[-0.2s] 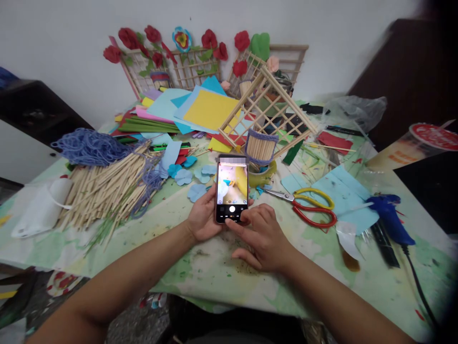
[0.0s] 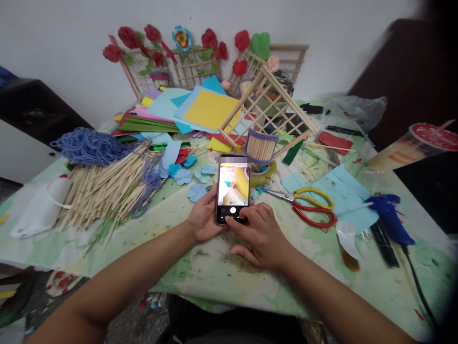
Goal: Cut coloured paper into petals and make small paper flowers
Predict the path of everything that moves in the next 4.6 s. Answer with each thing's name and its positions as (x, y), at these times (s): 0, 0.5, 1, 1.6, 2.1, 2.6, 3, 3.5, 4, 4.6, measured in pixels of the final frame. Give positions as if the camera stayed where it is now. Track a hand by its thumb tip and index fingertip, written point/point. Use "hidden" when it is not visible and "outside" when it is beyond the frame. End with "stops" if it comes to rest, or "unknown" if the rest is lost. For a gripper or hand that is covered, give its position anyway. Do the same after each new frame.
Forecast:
smartphone: (233, 189) (233, 188) (233, 187) (233, 188) (229, 187) (195, 175) (188, 177) (186, 179) (201, 190) (199, 188)
left hand: (220, 185)/(245, 188) (225, 191)/(240, 186) (235, 212)/(238, 190) (237, 212)/(236, 190) (233, 214)/(236, 189) (201, 198)/(201, 173) (194, 199)/(193, 177) (192, 203)/(191, 179) (201, 216)/(205, 187) (200, 213)/(203, 187)
right hand: (231, 253)/(227, 221) (256, 234)/(248, 204) (254, 233)/(247, 205) (256, 232)/(249, 204) (270, 225)/(263, 200) (273, 207)/(270, 191) (244, 216)/(236, 199) (211, 188)/(209, 170) (213, 202)/(210, 199) (219, 182)/(219, 185)

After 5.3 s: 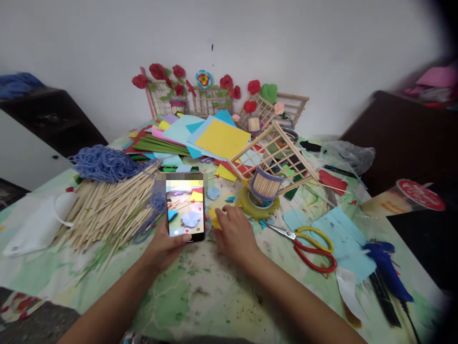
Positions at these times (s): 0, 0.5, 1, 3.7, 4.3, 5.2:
smartphone: (185, 207) (188, 210) (202, 221) (216, 228) (221, 230) (218, 227)
left hand: (191, 234)/(191, 204) (187, 242)/(192, 206) (192, 253)/(205, 218) (206, 253)/(222, 225) (212, 258)/(224, 225) (216, 266)/(221, 226)
right hand: (216, 227)/(217, 208) (224, 223)/(221, 227) (206, 240)/(197, 231) unknown

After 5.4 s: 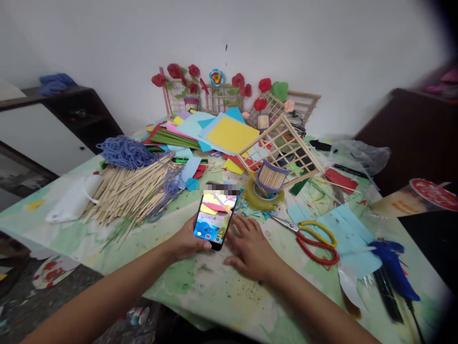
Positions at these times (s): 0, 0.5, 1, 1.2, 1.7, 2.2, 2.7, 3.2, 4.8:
smartphone: (216, 216) (211, 220) (210, 219) (210, 216) (216, 209) (206, 213) (208, 219) (210, 219) (163, 150)
left hand: (211, 248)/(218, 214) (205, 253)/(215, 216) (203, 253)/(214, 221) (208, 246)/(212, 214) (215, 239)/(218, 208) (207, 243)/(213, 213) (207, 251)/(214, 219) (209, 250)/(214, 218) (149, 140)/(169, 141)
right hand: (226, 260)/(224, 230) (217, 231)/(212, 212) (211, 222)/(204, 206) (220, 239)/(214, 221) (227, 243)/(228, 220) stops

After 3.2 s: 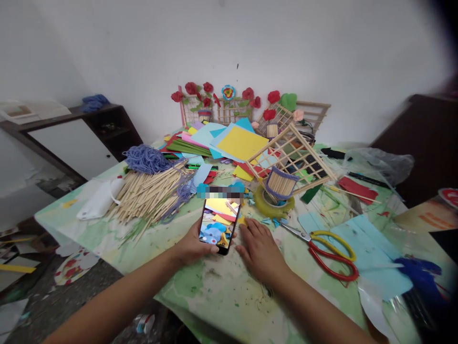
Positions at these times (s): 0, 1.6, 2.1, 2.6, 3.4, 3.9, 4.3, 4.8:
smartphone: (219, 223) (178, 157) (185, 162) (192, 167) stops
large light blue paper flower: hidden (232, 196) (232, 196) (232, 196) (250, 239) (256, 239) stops
left hand: (218, 252)/(224, 221) (167, 148)/(184, 149) unknown

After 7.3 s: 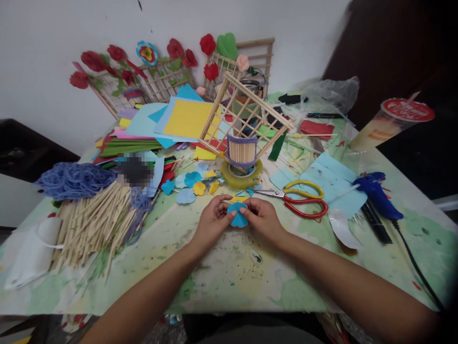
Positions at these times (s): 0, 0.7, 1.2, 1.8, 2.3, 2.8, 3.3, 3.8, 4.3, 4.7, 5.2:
bright blue paper flower: (238, 215) (237, 214) (235, 218) (190, 189) stops
bright blue paper flower: (192, 179) (192, 179) (192, 179) (192, 179) (186, 165) (241, 206) (240, 207) (240, 206) (232, 204) (239, 213) (240, 211)
small pale blue paper flower: hidden hidden hidden hidden hidden hidden hidden hidden hidden (178, 182) (194, 171)
left hand: (238, 211)/(231, 199) (238, 213)/(234, 202) (235, 210)/(232, 206) (189, 177)/(188, 174) (182, 165)/(183, 159) (241, 207)/(236, 201) (241, 206)/(239, 196) (232, 214)/(242, 209) (236, 202)/(233, 201) (244, 212)/(239, 214) (201, 177)/(200, 173)
right hand: (240, 209)/(241, 212) (240, 208)/(241, 212) (236, 212)/(243, 212) (244, 200)/(245, 204) (245, 201)/(245, 204) (245, 202)/(243, 206) (248, 200)/(244, 207) (252, 206)/(245, 206) (247, 203)/(245, 209) (242, 207)/(245, 214) (243, 204)/(245, 212)

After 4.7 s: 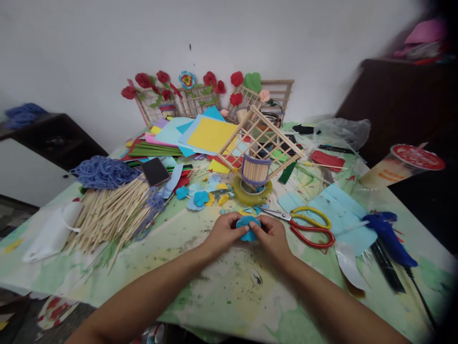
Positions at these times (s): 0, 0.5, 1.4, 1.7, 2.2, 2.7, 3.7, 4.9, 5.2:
large light blue paper flower: (249, 230) (249, 227) (254, 228) (253, 225) (252, 225) (251, 225) (246, 224) (248, 226) (244, 222)
bright blue paper flower: (248, 227) (248, 226) (256, 218) (256, 218) (254, 220) (251, 227) (246, 225) (248, 224) (243, 221)
small pale blue paper flower: (195, 189) (210, 181) (258, 231) (255, 226) (253, 225) (252, 223) (248, 223) (250, 225) (246, 222)
small yellow paper flower: (210, 199) (210, 199) (210, 199) (210, 199) (210, 199) (210, 199) (243, 217) (247, 222) (244, 220)
left hand: (252, 228)/(246, 229) (214, 187)/(213, 184) (252, 230)/(248, 226) (248, 226)/(249, 223) (249, 227)/(248, 209) (243, 217)/(244, 205) (241, 214)/(236, 211) (252, 226)/(247, 222) (247, 221)/(243, 217)
right hand: (250, 223)/(251, 231) (251, 220)/(252, 229) (252, 221)/(253, 228) (255, 219)/(255, 228) (252, 221)/(257, 231) (252, 221)/(257, 231) (251, 220)/(252, 228) (251, 219)/(252, 230) (252, 224)/(249, 203)

